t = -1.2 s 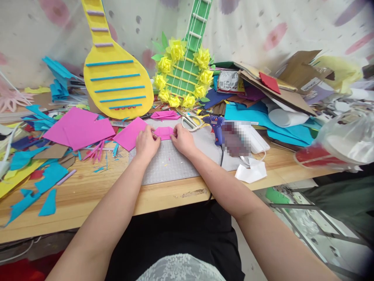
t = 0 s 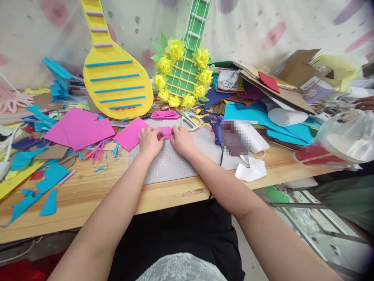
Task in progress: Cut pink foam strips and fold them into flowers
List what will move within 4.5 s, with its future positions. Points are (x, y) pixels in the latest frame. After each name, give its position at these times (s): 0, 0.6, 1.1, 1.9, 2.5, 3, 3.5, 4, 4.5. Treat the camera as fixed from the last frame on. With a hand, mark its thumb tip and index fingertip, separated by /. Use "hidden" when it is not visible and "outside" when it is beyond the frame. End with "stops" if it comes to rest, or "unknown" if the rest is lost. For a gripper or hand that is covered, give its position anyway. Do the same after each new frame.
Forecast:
pink folded foam petal: (165, 133) (165, 133) (165, 132) (168, 134) (166, 135) (168, 122) (164, 128) (166, 137) (166, 135)
left hand: (165, 137)/(163, 136) (155, 139)/(163, 137) (161, 137)/(162, 136) (162, 127)/(166, 125) (169, 131)/(171, 130) (161, 119)/(161, 117) unknown
right hand: (173, 135)/(171, 133) (176, 134)/(171, 133) (169, 137)/(171, 130) (185, 134)/(179, 128) (189, 134)/(186, 126) (185, 133)/(180, 125) (176, 132)/(170, 134) (175, 138)/(170, 138) (172, 136)/(171, 134)

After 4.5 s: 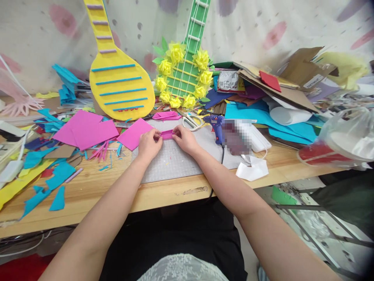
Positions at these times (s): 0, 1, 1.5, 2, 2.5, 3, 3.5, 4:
left hand: (161, 138)/(161, 135) (160, 137)/(156, 129) (160, 138)/(161, 136) (166, 136)/(163, 137) (160, 138)/(163, 138) (157, 132)/(158, 129) (164, 135)/(161, 134) (167, 134)/(164, 133)

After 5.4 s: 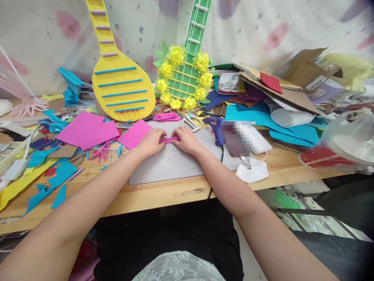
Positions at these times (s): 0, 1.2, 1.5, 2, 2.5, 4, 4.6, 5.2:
pink folded foam petal: (169, 140) (170, 137) (170, 136) (170, 132) (171, 133) (174, 138) (173, 136) (173, 131)
left hand: (166, 141)/(166, 139) (176, 143)/(172, 143) (176, 143)/(172, 143) (175, 135)/(173, 137) (177, 136)/(173, 138) (179, 143)/(174, 144) (178, 141)/(174, 143) (173, 133)/(173, 137)
right hand: (171, 141)/(173, 138) (170, 130)/(178, 124) (170, 129)/(178, 124) (169, 128)/(177, 122) (168, 131)/(176, 121) (177, 123)/(183, 119) (176, 120)/(179, 116) (170, 128)/(177, 120)

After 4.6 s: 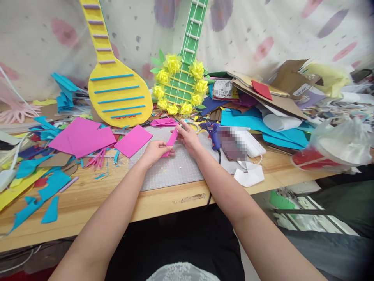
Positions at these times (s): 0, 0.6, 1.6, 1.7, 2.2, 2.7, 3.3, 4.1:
left hand: (176, 147)/(172, 148) (171, 138)/(171, 143) (167, 136)/(167, 144) (168, 138)/(166, 140) (168, 149)/(171, 143) (167, 146)/(170, 142) (169, 144)/(170, 143) (168, 144)/(168, 140)
right hand: (174, 126)/(176, 121) (169, 134)/(175, 126) (175, 130)/(182, 126) (175, 131)/(182, 127) (178, 134)/(185, 127) stops

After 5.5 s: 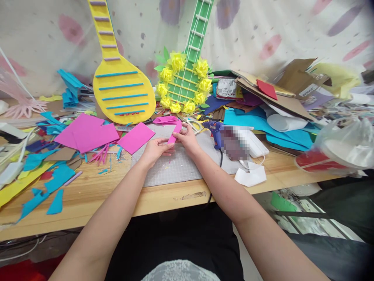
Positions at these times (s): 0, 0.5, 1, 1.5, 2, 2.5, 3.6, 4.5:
pink folded foam petal: (175, 134) (176, 136) (174, 135) (177, 137) (174, 136) (176, 133) (175, 133) (167, 124)
left hand: (176, 143)/(172, 141) (175, 147)/(169, 142) (178, 140)/(173, 141) (179, 145)/(174, 148) (176, 142)/(173, 146) (176, 141)/(173, 145) (170, 140)/(168, 145) (156, 127)/(155, 120)
right hand: (173, 133)/(179, 125) (176, 130)/(183, 125) (168, 135)/(174, 128) (183, 123)/(188, 121) (171, 132)/(177, 128) (167, 135)/(172, 128) (177, 127)/(181, 127) (180, 127)/(184, 128)

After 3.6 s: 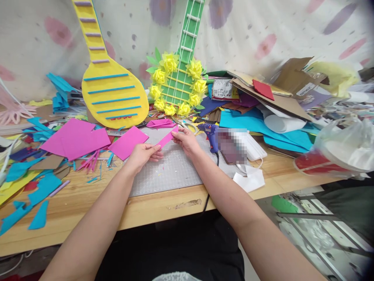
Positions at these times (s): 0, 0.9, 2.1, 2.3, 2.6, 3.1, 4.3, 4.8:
pink folded foam petal: (167, 138) (159, 128) stops
pink foam rectangle: (128, 142) (128, 142) (133, 139) (133, 140) (130, 140) (163, 142) (158, 148) (159, 147)
left hand: (163, 145)/(161, 150) (149, 131)/(149, 123) (132, 146)/(130, 141) (131, 144)/(127, 140) (129, 139)/(125, 135) (157, 151)/(162, 144) (150, 146)/(144, 135) (151, 145)/(145, 136)
right hand: (170, 132)/(175, 130) (174, 131)/(177, 131) (172, 135)/(174, 136) (171, 137)/(173, 137) (170, 138)/(172, 138) (171, 149)/(167, 123) (171, 141)/(169, 132) (174, 142)/(171, 130)

